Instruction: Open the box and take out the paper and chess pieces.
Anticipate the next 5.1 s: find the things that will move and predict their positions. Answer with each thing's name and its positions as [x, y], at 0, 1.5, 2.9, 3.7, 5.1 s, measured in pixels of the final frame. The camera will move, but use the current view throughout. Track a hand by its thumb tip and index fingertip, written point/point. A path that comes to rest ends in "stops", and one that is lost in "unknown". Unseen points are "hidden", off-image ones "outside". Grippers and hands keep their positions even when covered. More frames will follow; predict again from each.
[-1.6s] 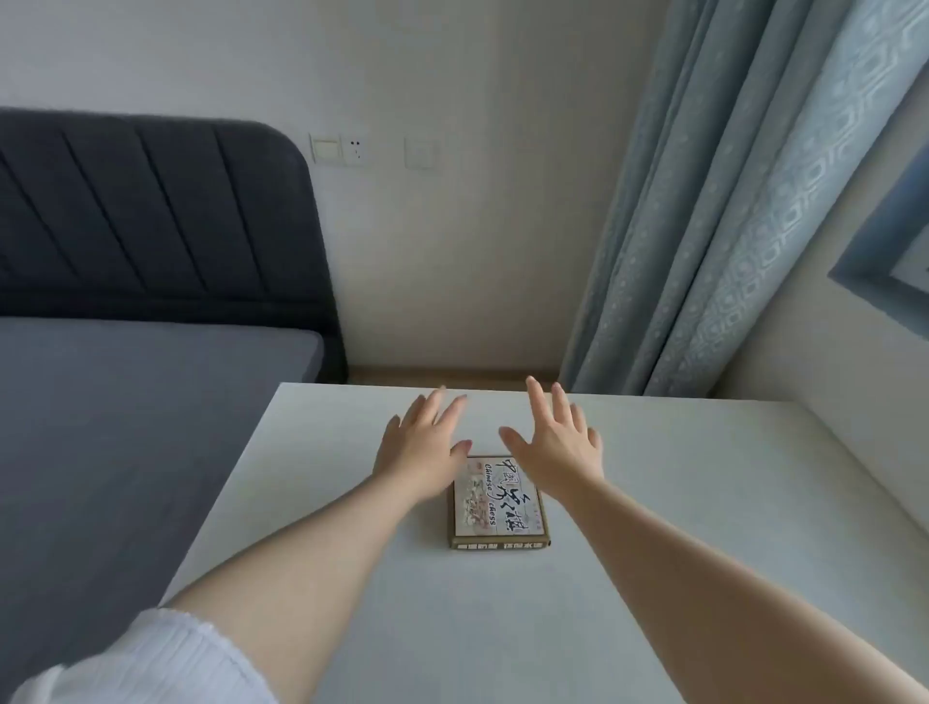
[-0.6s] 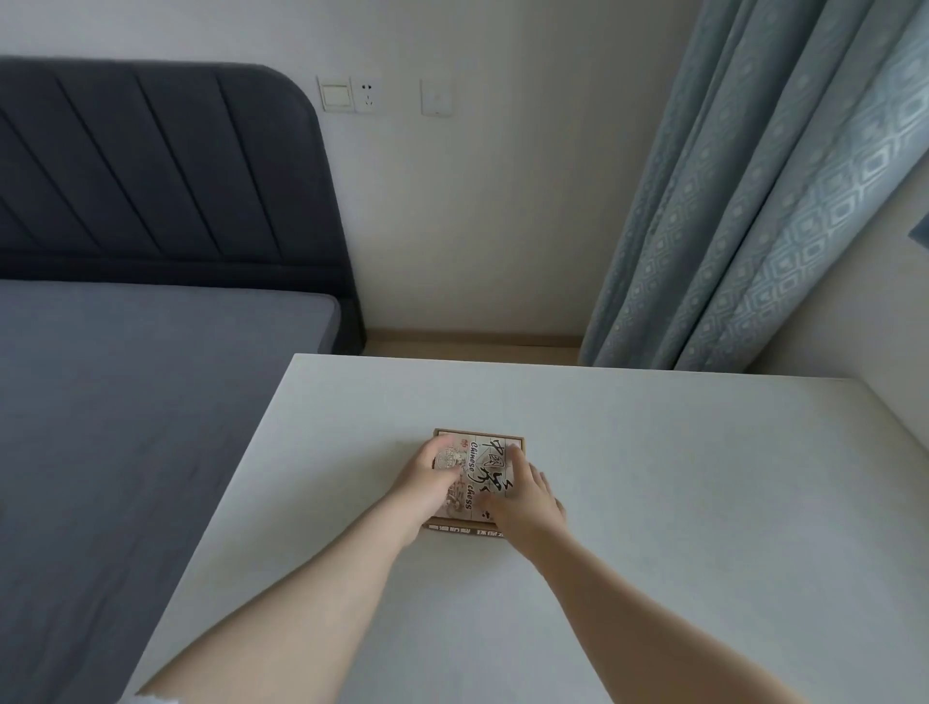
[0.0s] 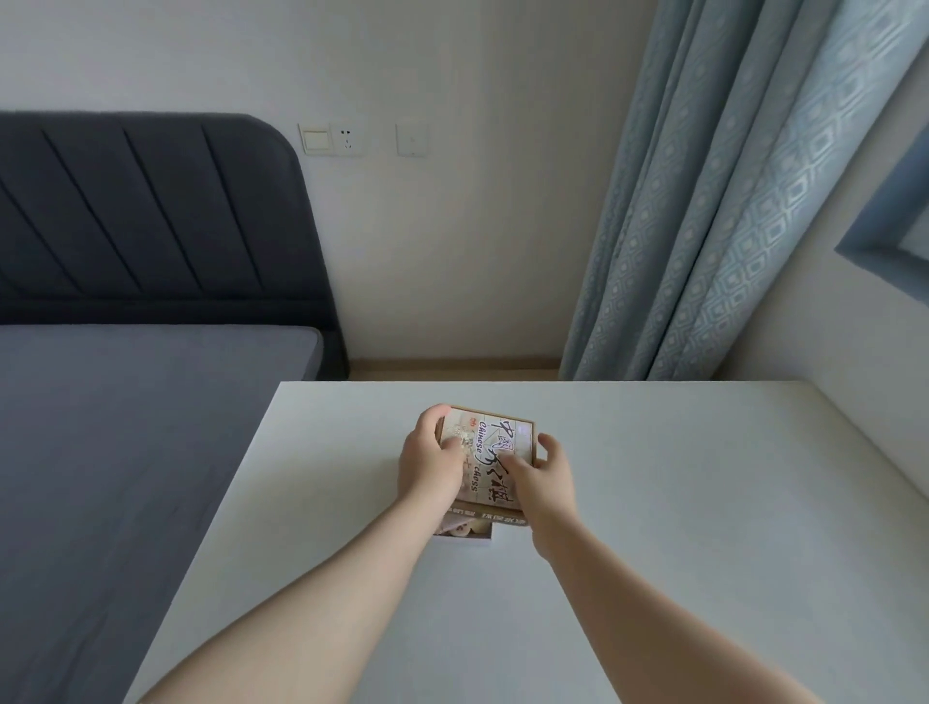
printed chess box lid: [486, 462] [666, 518] stops
white chess box base: [464, 530] [464, 530] [464, 530] [464, 530] [440, 507]
folded paper chessboard with red lines: hidden hidden [440, 513] [535, 485] [669, 506]
bunch of round wooden chess pieces: [457, 525] [457, 525] [457, 525] [457, 525] [437, 505]
left hand: [446, 432]/[451, 402] [485, 445]/[497, 440] [421, 473]/[435, 472] [443, 489]/[437, 460] [402, 484]/[405, 473]
right hand: [503, 455]/[529, 433] [542, 473]/[525, 451] [454, 484]/[454, 468] [555, 477]/[567, 440] [458, 479]/[463, 443]

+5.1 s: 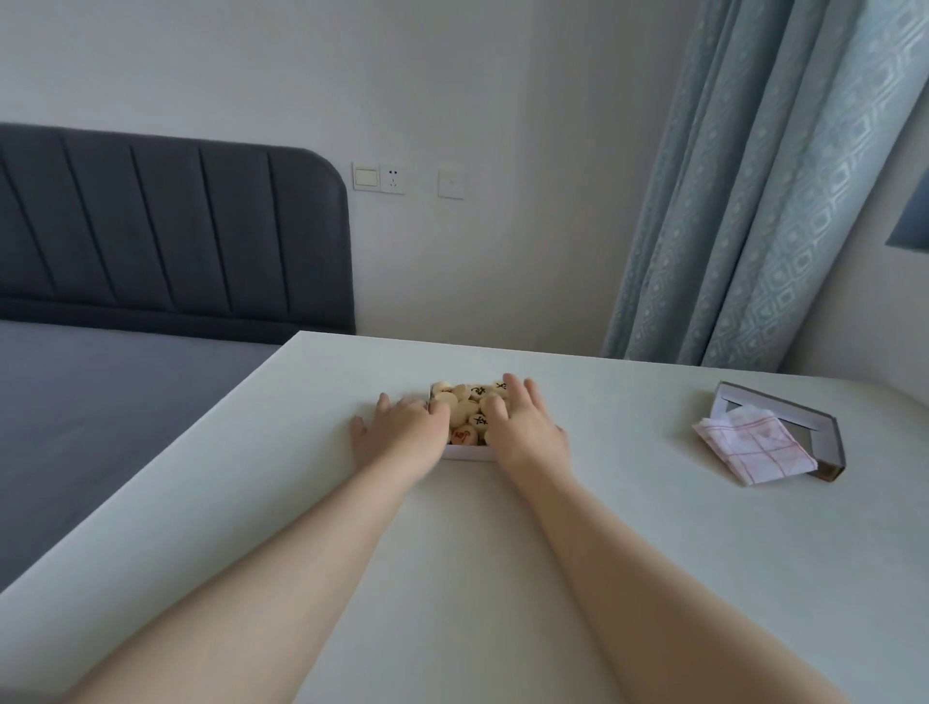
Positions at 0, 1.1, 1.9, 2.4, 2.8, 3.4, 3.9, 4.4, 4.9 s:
white chess box base: [469, 427] [455, 412] [444, 372] [472, 360] [483, 374] [477, 371] [483, 370] [470, 373] [462, 367]
bunch of round wooden chess pieces: [469, 412] [451, 404] [446, 369] [483, 354] [482, 392] [459, 463] [465, 459] [462, 453] [456, 456]
left hand: [426, 401]/[427, 408] [412, 378]/[433, 385] [414, 346]/[434, 342] [469, 363]/[462, 349] [453, 366]/[458, 353] [442, 371]/[445, 350] [451, 370]/[455, 355] [438, 367]/[442, 355] [428, 363]/[434, 345]
right hand: [494, 394]/[500, 369] [500, 372]/[505, 366] [447, 352]/[473, 322] [479, 350]/[499, 323] [505, 365]/[506, 343] [493, 379]/[495, 358] [502, 378]/[503, 360] [503, 397]/[496, 367] [513, 404]/[494, 377]

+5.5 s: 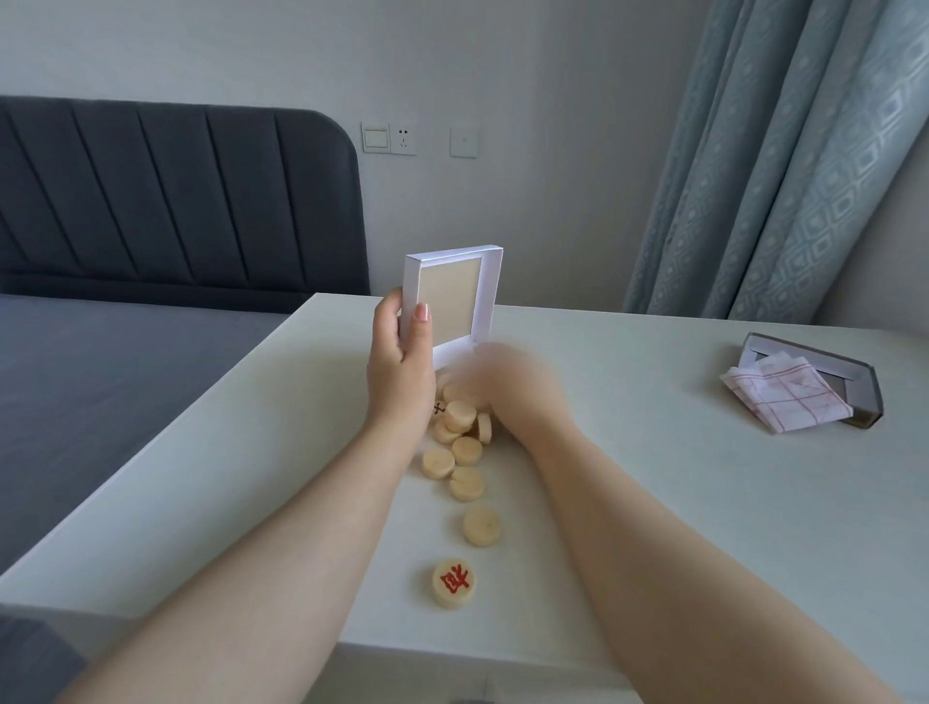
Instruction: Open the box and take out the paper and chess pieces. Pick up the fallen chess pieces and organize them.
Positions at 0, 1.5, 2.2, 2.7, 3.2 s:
white chess box base: [451, 303] [755, 453] [728, 445] [816, 504] [816, 504]
left hand: [419, 302]/[421, 286] [732, 426]/[708, 419] [695, 453]/[694, 435] [772, 683]/[763, 618] outside
right hand: [493, 356]/[469, 356] [837, 446]/[809, 433] [761, 455]/[747, 426] outside/[866, 631] outside

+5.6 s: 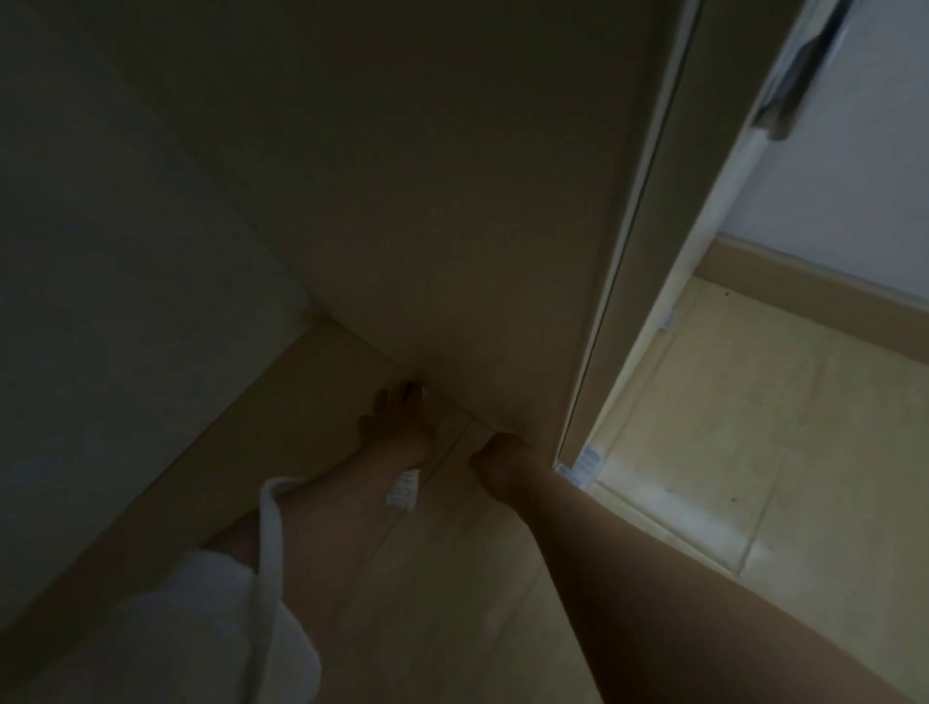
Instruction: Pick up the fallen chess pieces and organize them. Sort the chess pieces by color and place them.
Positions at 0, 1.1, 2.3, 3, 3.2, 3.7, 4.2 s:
left hand: [425, 417]/[414, 374] [467, 430]/[458, 424] unknown

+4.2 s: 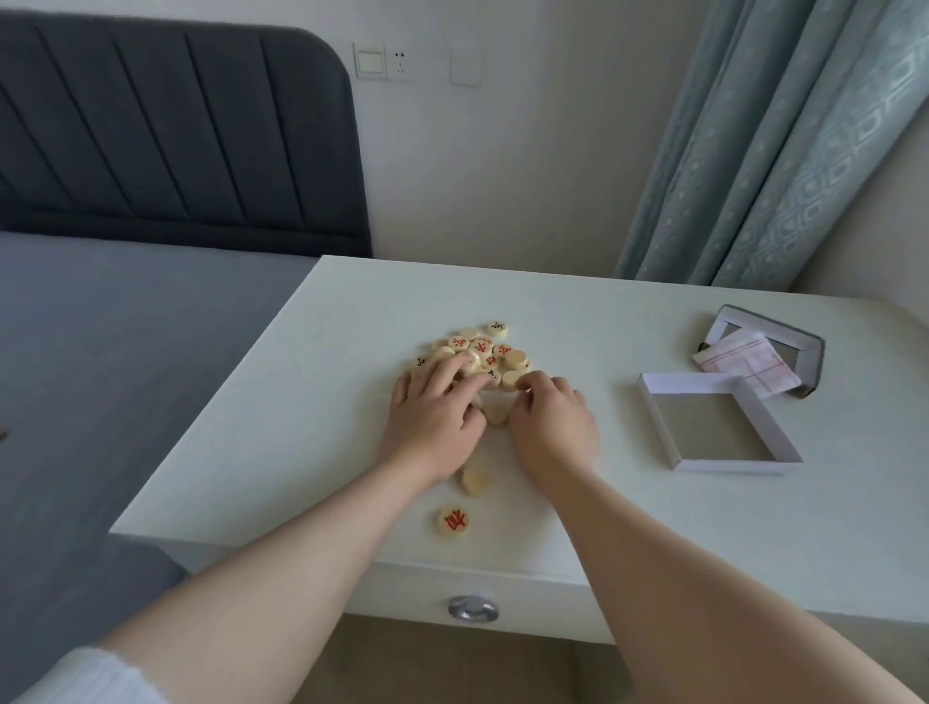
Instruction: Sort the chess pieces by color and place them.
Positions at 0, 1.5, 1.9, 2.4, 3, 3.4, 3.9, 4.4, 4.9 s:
bunch of round wooden chess pieces: [475, 364] [477, 373] [492, 376] [484, 375] [483, 376] [483, 376] [480, 374] [487, 366] [486, 358]
left hand: [471, 400]/[492, 372] [503, 449]/[483, 376] [467, 369]/[468, 341] [463, 345]/[480, 331] [466, 343]/[467, 327] [470, 332]/[462, 347] [454, 334]/[460, 326] [498, 381]/[497, 340] [501, 386]/[507, 346]
right hand: [529, 391]/[519, 380] [533, 401]/[521, 388] [527, 400]/[523, 375] [509, 348]/[500, 326] [513, 359]/[488, 335] [511, 360]/[488, 337] [513, 356]/[492, 329] [513, 364]/[491, 338] [533, 357]/[511, 334]

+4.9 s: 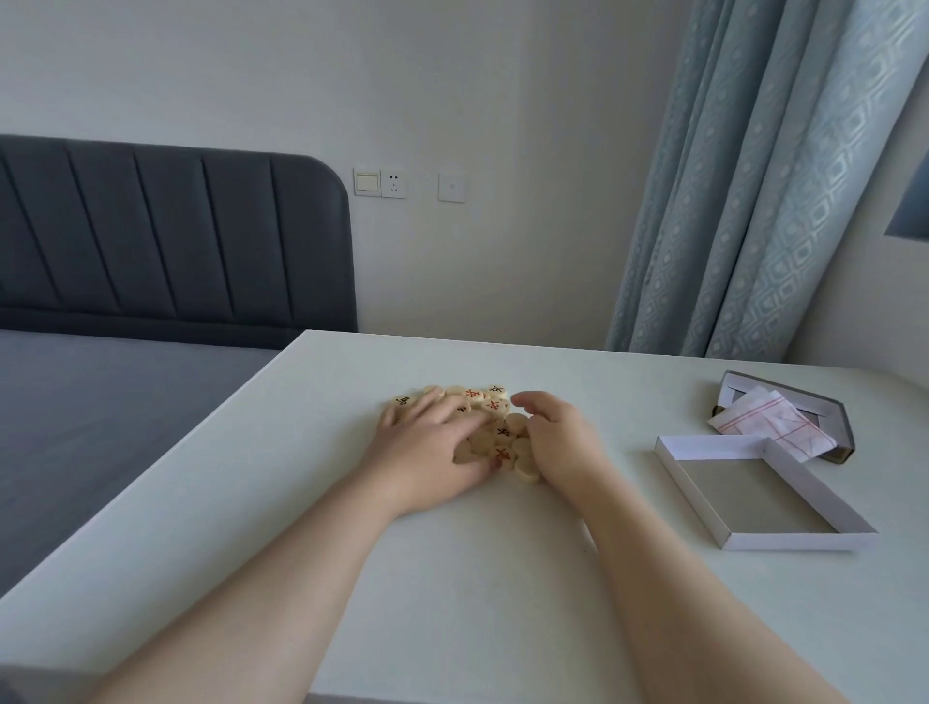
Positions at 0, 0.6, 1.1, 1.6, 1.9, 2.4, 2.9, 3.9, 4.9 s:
bunch of round wooden chess pieces: [479, 428] [462, 417] [465, 415] [469, 422] [469, 426] [462, 428] [460, 427] [430, 428] [426, 432]
left hand: [499, 451]/[504, 406] [488, 451]/[494, 433] [477, 433]/[485, 419] [464, 427]/[472, 432] [454, 424]/[469, 411] [436, 435]/[446, 424] [421, 417]/[440, 415] [398, 426]/[397, 443] [332, 424]/[372, 425]
right hand: [534, 418]/[507, 395] [517, 454]/[512, 444] [519, 436]/[509, 440] [521, 439]/[510, 424] [489, 443]/[494, 438] [502, 414]/[488, 417] [478, 431]/[448, 429] [466, 403]/[454, 391] [465, 420]/[455, 426]

